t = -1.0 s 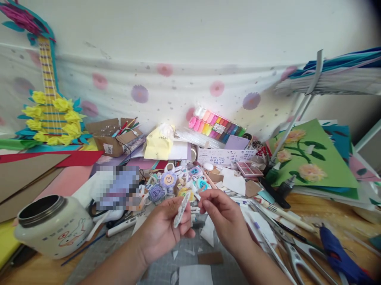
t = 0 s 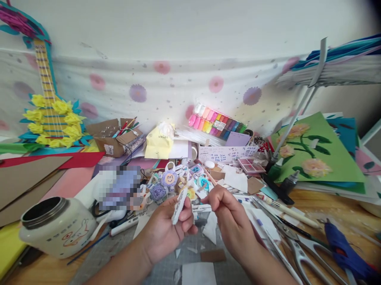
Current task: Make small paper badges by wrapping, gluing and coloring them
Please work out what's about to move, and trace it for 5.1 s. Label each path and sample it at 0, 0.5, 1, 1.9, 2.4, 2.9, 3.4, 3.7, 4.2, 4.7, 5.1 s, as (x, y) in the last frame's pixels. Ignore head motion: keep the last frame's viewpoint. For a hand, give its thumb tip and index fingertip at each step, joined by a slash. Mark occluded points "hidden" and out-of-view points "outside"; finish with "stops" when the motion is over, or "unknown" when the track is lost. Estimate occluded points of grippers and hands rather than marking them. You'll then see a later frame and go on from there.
white paper-wrapped badge: (180, 205) (169, 207) (173, 207) (178, 202) (185, 212) (186, 212) (190, 217) (190, 223) (194, 203) (190, 203) (187, 207)
left hand: (186, 202)/(189, 206) (186, 206)/(185, 209) (186, 203)/(188, 209) (185, 194)/(185, 202) (186, 193)/(191, 203) (185, 195)/(190, 205) (189, 198)/(188, 211) (189, 200)/(192, 211) (190, 211)/(189, 185) (193, 212)/(188, 191) (187, 209)/(189, 191)
right hand: (217, 204)/(216, 212) (211, 202)/(210, 204) (211, 199)/(213, 202) (211, 197)/(213, 204) (203, 205)/(208, 209) (204, 204)/(202, 203) (203, 209)/(197, 192) (203, 215)/(198, 212) (212, 204)/(206, 202) (208, 210)/(202, 208) (202, 233)/(191, 203)

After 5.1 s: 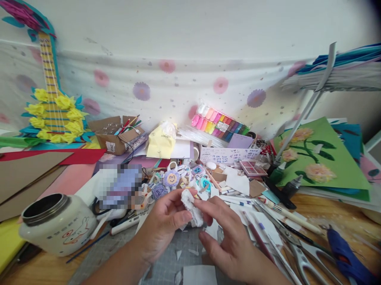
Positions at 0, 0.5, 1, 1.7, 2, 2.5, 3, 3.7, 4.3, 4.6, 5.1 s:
white paper-wrapped badge: (192, 208) (193, 210) (189, 205) (189, 211) (184, 200) (186, 192) (167, 185) (192, 202) (184, 198) (185, 198) (190, 206)
left hand: (191, 211)/(193, 192) (193, 212)/(199, 193) (184, 205)/(193, 188) (184, 209)/(200, 196) (181, 194)/(190, 185) (188, 199)/(185, 185) (170, 189)/(171, 177) (190, 209)/(194, 192) (179, 194)/(187, 188) (179, 194)/(189, 190) (185, 204)/(196, 198)
right hand: (206, 235)/(196, 205) (207, 236)/(196, 212) (217, 222)/(210, 209) (215, 201)/(212, 195) (216, 206)/(218, 197) (240, 207)/(238, 199) (219, 207)/(229, 204) (224, 207)/(228, 204) (218, 206)/(225, 204) (216, 203)/(215, 195) (214, 209)/(216, 200)

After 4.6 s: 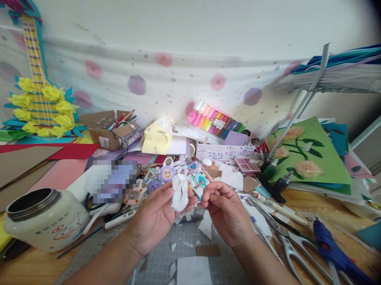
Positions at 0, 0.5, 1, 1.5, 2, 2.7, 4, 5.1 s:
white paper-wrapped badge: (180, 192) (185, 200) (189, 208) (189, 210) (184, 204) (184, 202) (189, 197) (188, 198)
left hand: (174, 189)/(184, 185) (180, 197)/(191, 192) (184, 217)/(194, 198) (183, 216)/(193, 198) (179, 204)/(190, 193) (179, 200)/(190, 192) (187, 198)/(188, 187) (184, 198)/(189, 187)
right hand: (210, 197)/(210, 190) (208, 203)/(210, 194) (201, 207)/(204, 201) (202, 207)/(205, 203) (209, 203)/(211, 199) (206, 199)/(211, 194) (197, 210)/(187, 209) (207, 205)/(200, 202)

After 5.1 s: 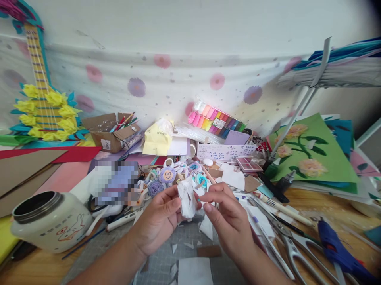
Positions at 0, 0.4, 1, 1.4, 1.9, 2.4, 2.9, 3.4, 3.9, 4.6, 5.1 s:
white paper-wrapped badge: (188, 199) (187, 201) (188, 202) (184, 197) (181, 191) (176, 188) (172, 183) (176, 186) (176, 188) stops
blue hot glue gun: (336, 248) (336, 248) (336, 248) (336, 248) (339, 253) (289, 231) (219, 199) (216, 204) (218, 209) (222, 211) (222, 211)
left hand: (183, 199)/(189, 188) (183, 202)/(189, 188) (183, 203)/(188, 189) (183, 198)/(187, 184) (180, 191)/(181, 180) (176, 189)/(176, 179) (173, 186)/(171, 174) (177, 189)/(176, 177) (175, 191)/(175, 176) stops
right hand: (206, 206)/(199, 204) (205, 209)/(194, 202) (207, 210)/(195, 197) (209, 210)/(198, 201) (370, 273)/(345, 249) unknown

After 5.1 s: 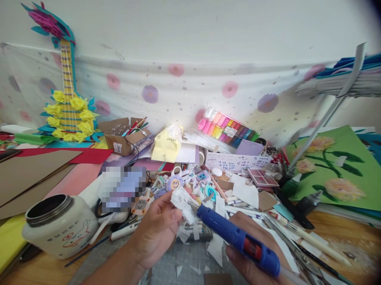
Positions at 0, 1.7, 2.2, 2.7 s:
blue hot glue gun: (239, 239) hidden (248, 241) (239, 241)
left hand: (182, 208)/(187, 189) (178, 208)/(184, 192) (174, 206)/(180, 190) (178, 210)/(185, 193)

